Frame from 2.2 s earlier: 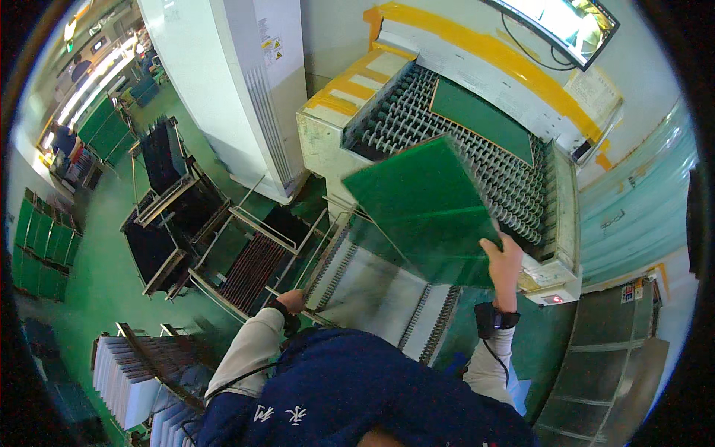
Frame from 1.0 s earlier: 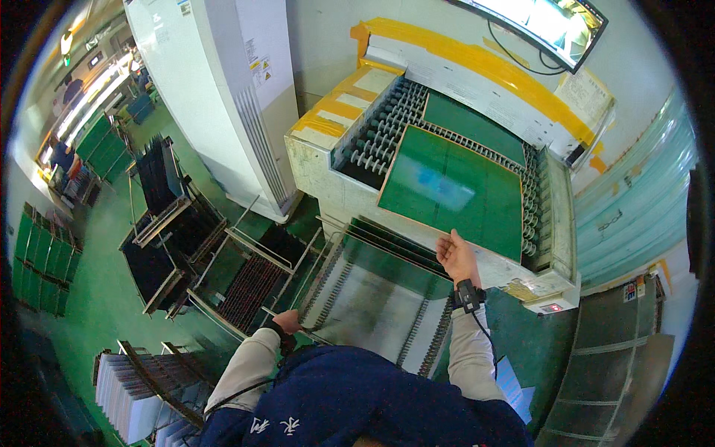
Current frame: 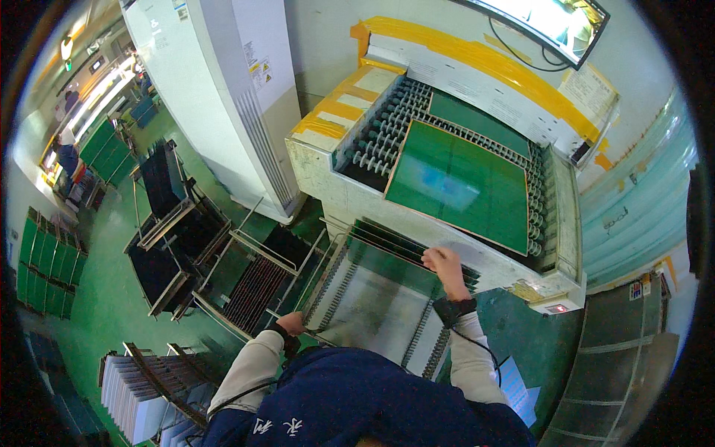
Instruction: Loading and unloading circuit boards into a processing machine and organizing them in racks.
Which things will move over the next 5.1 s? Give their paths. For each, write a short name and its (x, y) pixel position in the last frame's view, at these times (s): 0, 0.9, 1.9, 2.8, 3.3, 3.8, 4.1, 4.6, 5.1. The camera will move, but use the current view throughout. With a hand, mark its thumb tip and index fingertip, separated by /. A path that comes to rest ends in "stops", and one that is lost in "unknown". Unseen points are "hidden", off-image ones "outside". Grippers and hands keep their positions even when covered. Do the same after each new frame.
right hand: (431, 251)/(427, 253) (413, 276)/(417, 268) (415, 276)/(421, 275) stops

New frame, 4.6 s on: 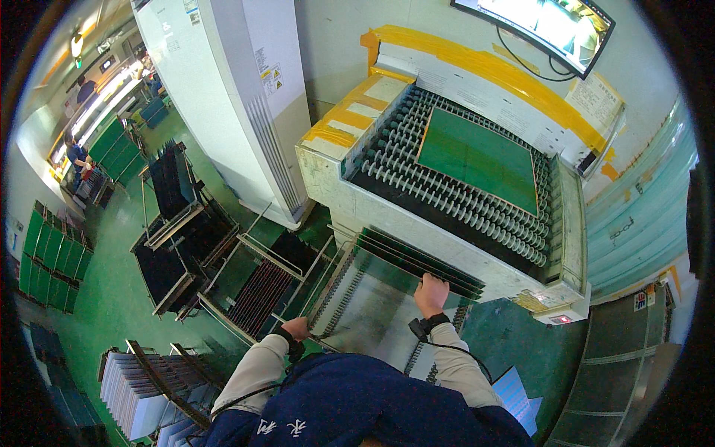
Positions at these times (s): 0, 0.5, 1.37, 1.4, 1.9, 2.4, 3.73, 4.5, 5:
green circuit board: (407, 277) (407, 277) (406, 280) (406, 279) (405, 277) (399, 279) (480, 221) (475, 207) (477, 198)
right hand: (422, 283)/(426, 283) (421, 283)/(426, 283) (422, 286)/(426, 285) (422, 285)/(426, 284) (420, 283)/(426, 283) (424, 286)/(431, 287) (484, 271)/(483, 271) (466, 248)/(453, 260) (465, 242)/(454, 251)

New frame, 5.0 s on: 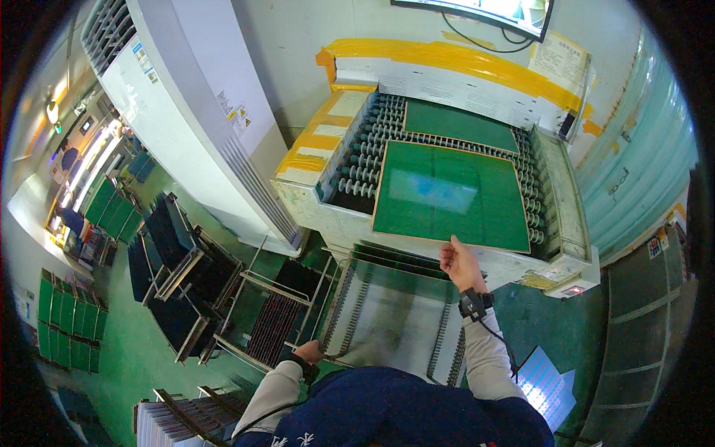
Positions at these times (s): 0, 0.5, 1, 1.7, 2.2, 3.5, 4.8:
green circuit board: (450, 193) (439, 180) stops
green circuit board: (402, 282) (402, 282) (401, 280) (392, 284) (384, 284) (385, 301) (390, 296)
left hand: (324, 356)/(317, 353) (327, 356)/(317, 354) (322, 357)/(316, 353) (322, 358)/(318, 355) (326, 353)/(324, 353) (328, 351)/(326, 346) (332, 352)/(331, 339)
right hand: (455, 237)/(445, 248) (451, 241)/(439, 243) (423, 279)/(425, 273) (424, 281)/(431, 281) (431, 279)/(436, 277) (430, 278)/(435, 273) (433, 276)/(440, 271)

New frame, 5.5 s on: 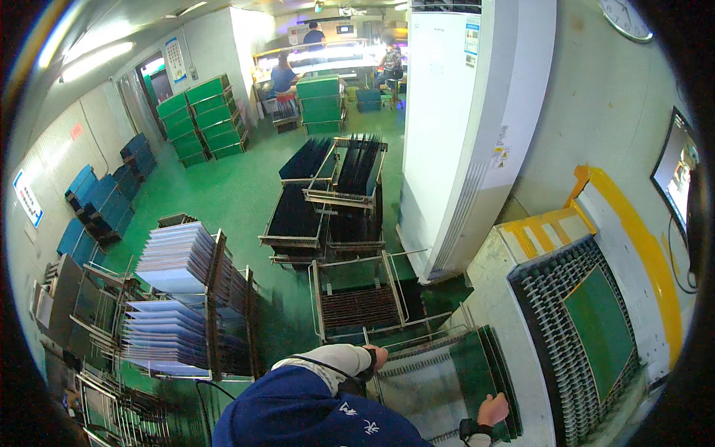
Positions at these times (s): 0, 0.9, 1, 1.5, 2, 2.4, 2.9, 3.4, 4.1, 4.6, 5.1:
green circuit board: (475, 380) (502, 374) (517, 374) (576, 355) (584, 376) (585, 375) (592, 366) (594, 368) (593, 366) (598, 350) (598, 350)
green circuit board: hidden hidden hidden hidden hidden hidden (506, 383) (506, 383) (506, 383) (506, 383) (492, 384)
left hand: (367, 369)/(375, 361) (366, 368)/(366, 358) (370, 368)/(369, 359) (362, 358)/(362, 351) (361, 357)/(362, 349) (360, 359)/(362, 350) (351, 354)/(355, 347) (357, 356)/(360, 349) stops
right hand: (490, 399)/(497, 400) (507, 406)/(513, 410) (516, 408)/(521, 412) (537, 412)/(539, 406) (531, 413)/(536, 410) (523, 402)/(516, 401) (530, 386)/(517, 387) (534, 387)/(523, 388) (537, 383)/(525, 382) (533, 380)/(521, 381) (492, 395)/(501, 393)

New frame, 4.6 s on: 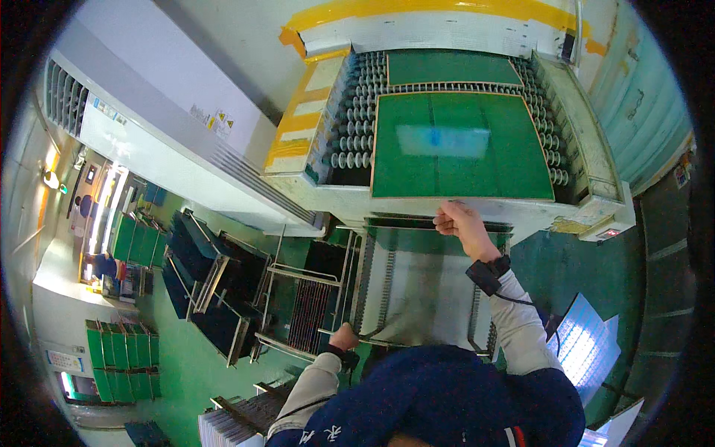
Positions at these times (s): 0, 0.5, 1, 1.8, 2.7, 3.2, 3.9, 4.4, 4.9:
left hand: (354, 337)/(348, 332) (355, 336)/(350, 331) (355, 338)/(349, 334) (360, 334)/(355, 329) (361, 331)/(355, 330) (358, 334)/(352, 333) (360, 330)/(355, 329) (360, 334)/(356, 334) (365, 327)/(362, 327)
right hand: (448, 203)/(442, 215) (446, 242)/(450, 232) (444, 239)/(451, 236) (451, 236)/(456, 231) (449, 237)/(453, 233) (447, 237)/(450, 235) (445, 238)/(453, 233) (443, 233)/(453, 232) (456, 228)/(464, 224)

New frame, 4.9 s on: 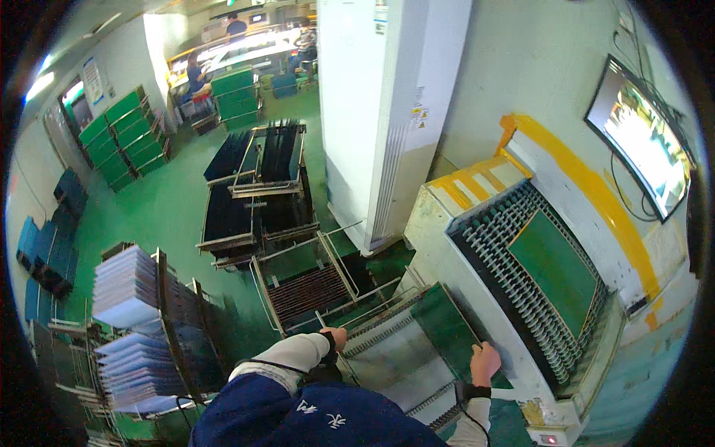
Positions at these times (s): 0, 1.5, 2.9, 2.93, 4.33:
green circuit board: (450, 333) (507, 320) (523, 311) (522, 308) (529, 304)
left hand: (337, 344)/(335, 342) (331, 342)/(329, 336) (324, 344)/(323, 337) stops
right hand: (476, 347)/(482, 350) (491, 362)/(487, 362) (501, 338)/(494, 340) (501, 336)/(494, 338) (508, 331)/(500, 332)

